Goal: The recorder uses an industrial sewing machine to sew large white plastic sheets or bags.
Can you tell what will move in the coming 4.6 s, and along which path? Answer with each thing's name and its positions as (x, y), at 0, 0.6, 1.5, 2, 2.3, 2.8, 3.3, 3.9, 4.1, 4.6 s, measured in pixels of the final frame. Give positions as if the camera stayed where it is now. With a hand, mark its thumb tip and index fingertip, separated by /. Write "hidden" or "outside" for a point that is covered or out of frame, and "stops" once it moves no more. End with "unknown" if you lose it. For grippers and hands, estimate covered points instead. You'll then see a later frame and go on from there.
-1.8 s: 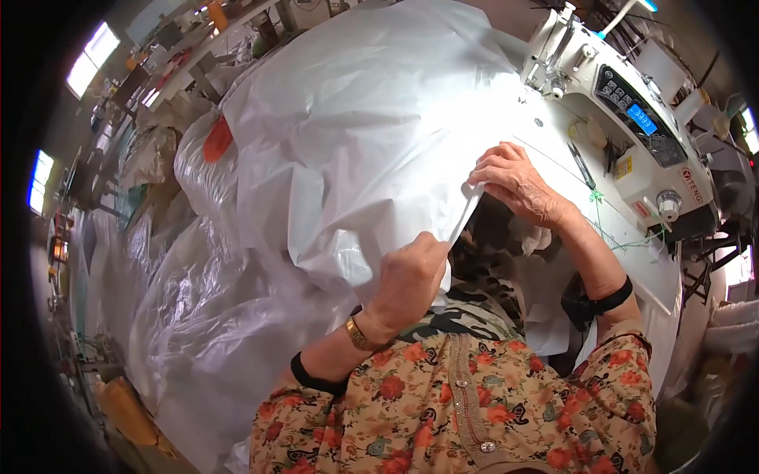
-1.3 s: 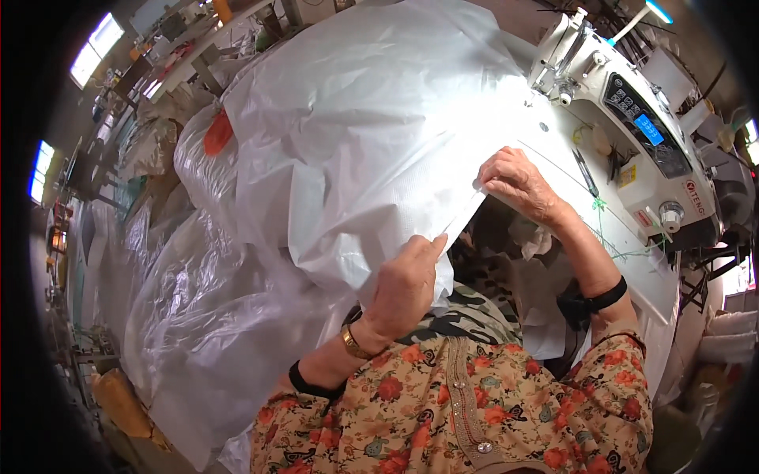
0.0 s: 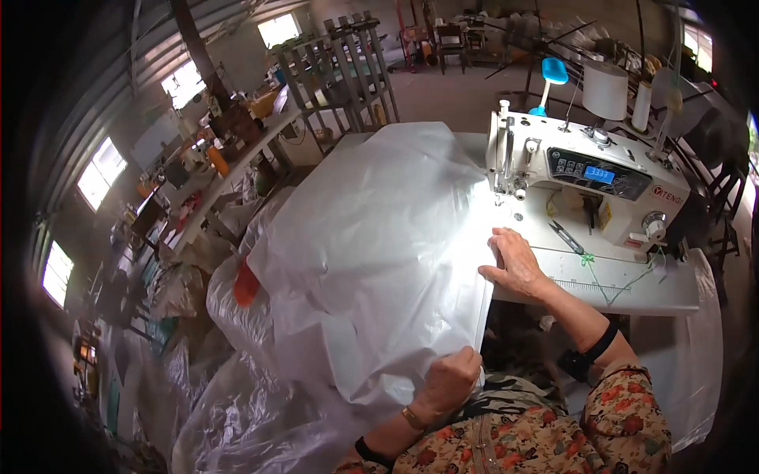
large white woven plastic bag with clear liner: (374, 255) (385, 253) (404, 237) (409, 231) (412, 238) (393, 252) (400, 255) (411, 263) stops
left hand: (477, 364)/(471, 367) (474, 361)/(465, 366) (489, 278)/(483, 279) (495, 238)/(492, 228) (467, 335)/(465, 313) (451, 385)/(447, 365) (342, 351)/(311, 344) (538, 385)/(560, 366) (515, 332)/(512, 307) (496, 323)/(485, 314)
right hand: (484, 271)/(494, 242) (480, 272)/(491, 243) (487, 251)/(489, 236) (499, 239)/(493, 218) (504, 261)/(501, 235) (471, 326)/(463, 313) (453, 341)/(443, 321) (462, 338)/(457, 326) (471, 332)/(466, 328) (478, 341)/(475, 338)

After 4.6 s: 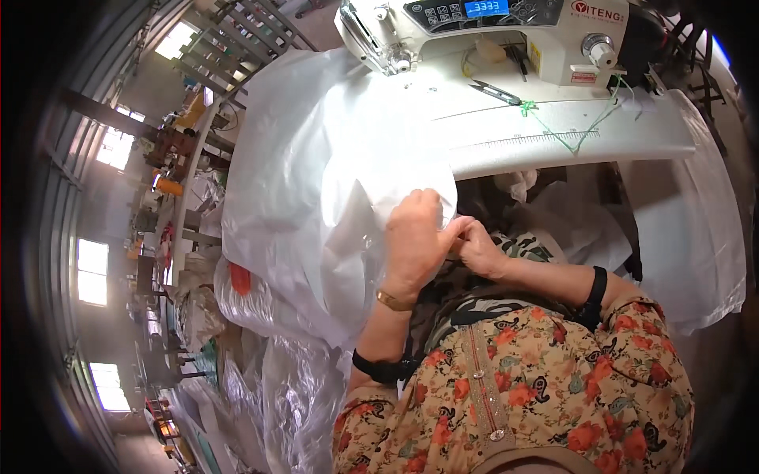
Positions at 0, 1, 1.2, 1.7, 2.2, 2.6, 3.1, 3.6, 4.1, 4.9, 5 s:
large white woven plastic bag with clear liner: (330, 184) (332, 188) (334, 190) (341, 187) (337, 190) (343, 187) (348, 191) (342, 199) (341, 201) (314, 185) (314, 190)
left hand: (445, 212)/(431, 206) (417, 226)/(415, 230) (427, 227)/(425, 234) (447, 244)/(442, 232) (416, 229)/(419, 222) (448, 209)/(443, 215) (452, 221)/(444, 230) (453, 225)/(450, 231) (440, 226)/(438, 233) (409, 238)/(405, 247) (411, 238)/(410, 244)
right hand: (440, 237)/(438, 234) (468, 290)/(475, 282) (489, 283)/(497, 272) (446, 218)/(448, 229) (444, 223)/(438, 232) (448, 229)/(440, 237) (483, 217)/(494, 210) (469, 252)/(476, 249) (454, 271)/(456, 260) (428, 272)/(432, 266) (425, 237)/(432, 228)

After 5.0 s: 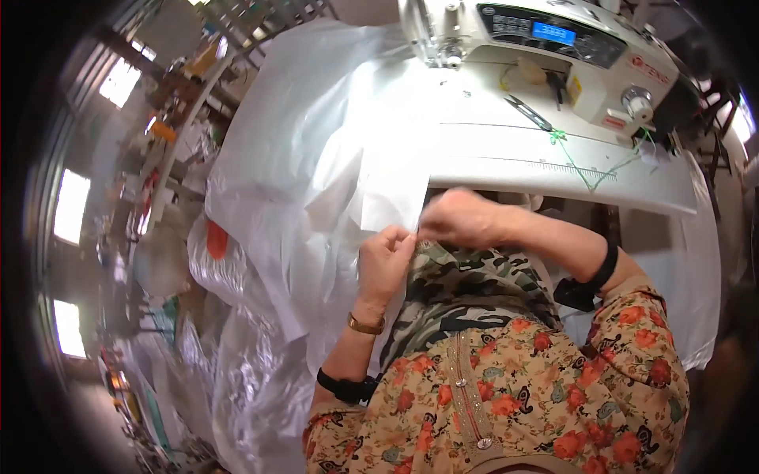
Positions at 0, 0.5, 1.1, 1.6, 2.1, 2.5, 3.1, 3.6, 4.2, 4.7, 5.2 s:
large white woven plastic bag with clear liner: (323, 166) (321, 193) (318, 185) (310, 178) (313, 181) (316, 180) (325, 180) (337, 174) (341, 143) stops
left hand: (413, 236)/(410, 243) (423, 241)/(426, 247) (416, 242)/(414, 210) (421, 233)/(417, 213) (416, 228)/(414, 211) (405, 224)/(410, 216) (398, 235)/(400, 223) (445, 249)/(448, 234) (446, 264)/(452, 248) (444, 255)/(448, 240) (445, 202)/(441, 201)
right hand: (428, 239)/(436, 231) (435, 232)/(431, 226) (429, 223)/(430, 214) (420, 206)/(422, 193) (427, 197)/(430, 178) (429, 171)/(435, 152) (435, 144)/(446, 122) (447, 119)/(456, 100) (446, 139)/(452, 114) (447, 136)/(453, 113) (445, 130)/(451, 114)

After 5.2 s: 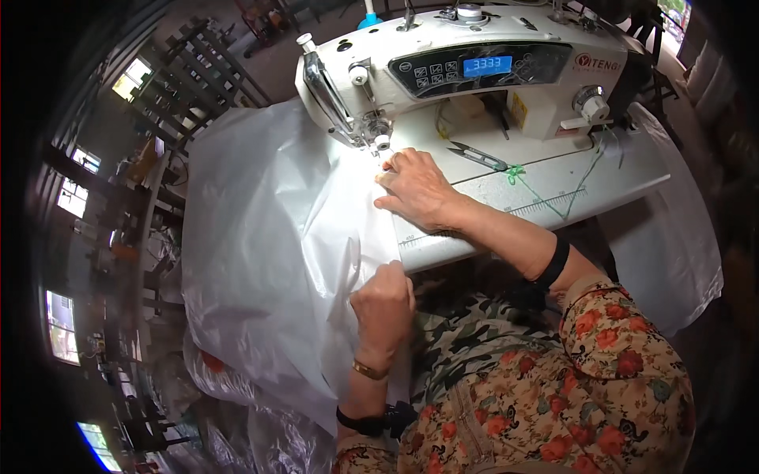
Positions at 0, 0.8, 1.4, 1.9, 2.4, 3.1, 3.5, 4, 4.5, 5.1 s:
large white woven plastic bag with clear liner: (291, 249) (280, 249) (279, 250) (273, 274) (280, 268) (286, 270) (296, 266) (276, 256) (271, 267) (278, 266)
left hand: (402, 278)/(398, 279) (387, 213)/(383, 217) (395, 233)/(390, 234) (394, 202)/(400, 200) (392, 190)/(396, 187) (392, 181)/(394, 182) (395, 168)/(399, 163) (386, 185)/(386, 187) (342, 194)/(341, 192) (272, 232)/(256, 236)
right hand: (381, 203)/(383, 181) (393, 181)/(385, 182) (395, 185)/(384, 185) (398, 180)/(389, 171) (406, 175)/(395, 168) (389, 134)/(395, 133) (392, 120)/(404, 118) (399, 135)/(403, 138) (388, 141)/(385, 135) (402, 135)/(397, 136)

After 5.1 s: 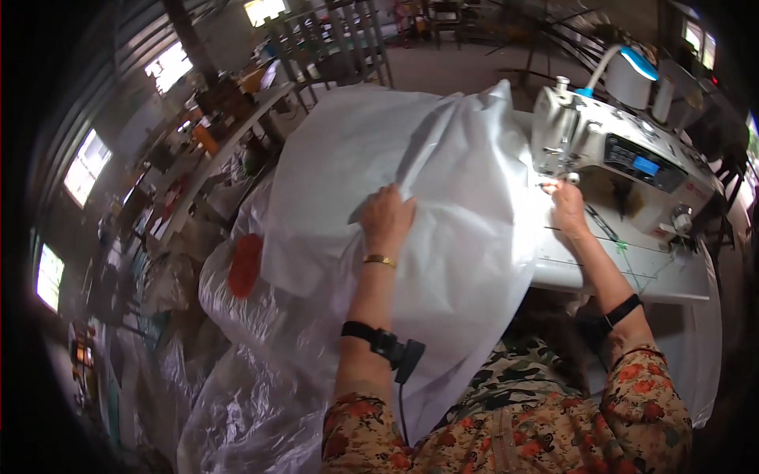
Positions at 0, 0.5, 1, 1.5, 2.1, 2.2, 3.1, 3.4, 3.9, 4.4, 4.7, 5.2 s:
large white woven plastic bag with clear liner: (397, 231) (408, 236) (408, 244) (386, 258) (377, 271) (378, 266) (399, 275) (410, 286) (392, 281) (328, 244) (335, 253) (382, 271)
left hand: (413, 200)/(394, 195) (404, 202)/(401, 207) (378, 208)/(374, 213) (334, 244)/(332, 250) (363, 322)/(356, 306) (447, 357)/(450, 340) (405, 325)/(400, 318) (286, 307)/(289, 296) (377, 326)/(374, 322) (354, 337)/(352, 333) (339, 350)/(338, 344) (433, 395)/(436, 389)
right hand: (550, 187)/(543, 187) (550, 183)/(544, 180) (538, 186)/(538, 185) (517, 257)/(516, 246) (435, 347)/(436, 348) (436, 345)/(438, 350) (505, 378)/(491, 376) (501, 381)/(489, 387) (512, 381)/(492, 381) (458, 381)/(440, 372) (444, 354)/(444, 357) (507, 349)/(524, 348)

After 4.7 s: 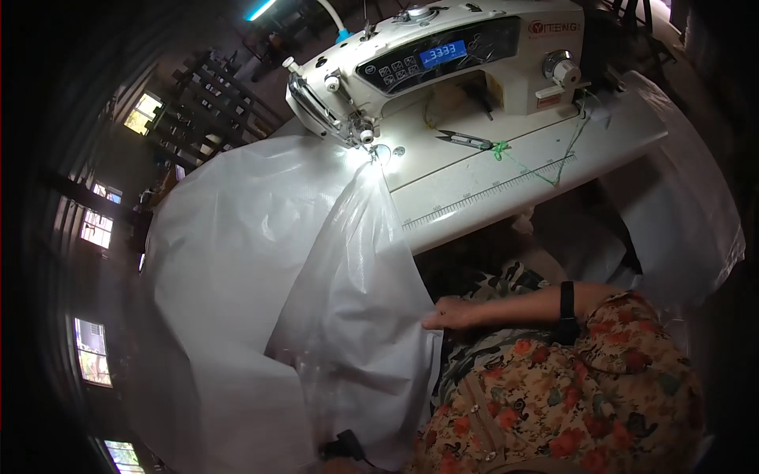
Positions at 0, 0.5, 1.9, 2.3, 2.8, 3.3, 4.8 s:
large white woven plastic bag with clear liner: (285, 302) (322, 296) (323, 295) (322, 299) (325, 299) (322, 304) (330, 301)
left hand: (343, 374)/(341, 369) (436, 372)/(436, 364) (378, 334)/(375, 343) (381, 336)/(380, 342) (402, 347)/(397, 352) (410, 348)/(399, 334) (421, 321)/(422, 324)
right hand: (417, 334)/(426, 334) (471, 300)/(490, 289) (418, 296)/(417, 299) (407, 307)/(406, 314) (434, 304)/(437, 311) (456, 300)/(461, 303) (444, 307)/(449, 317)

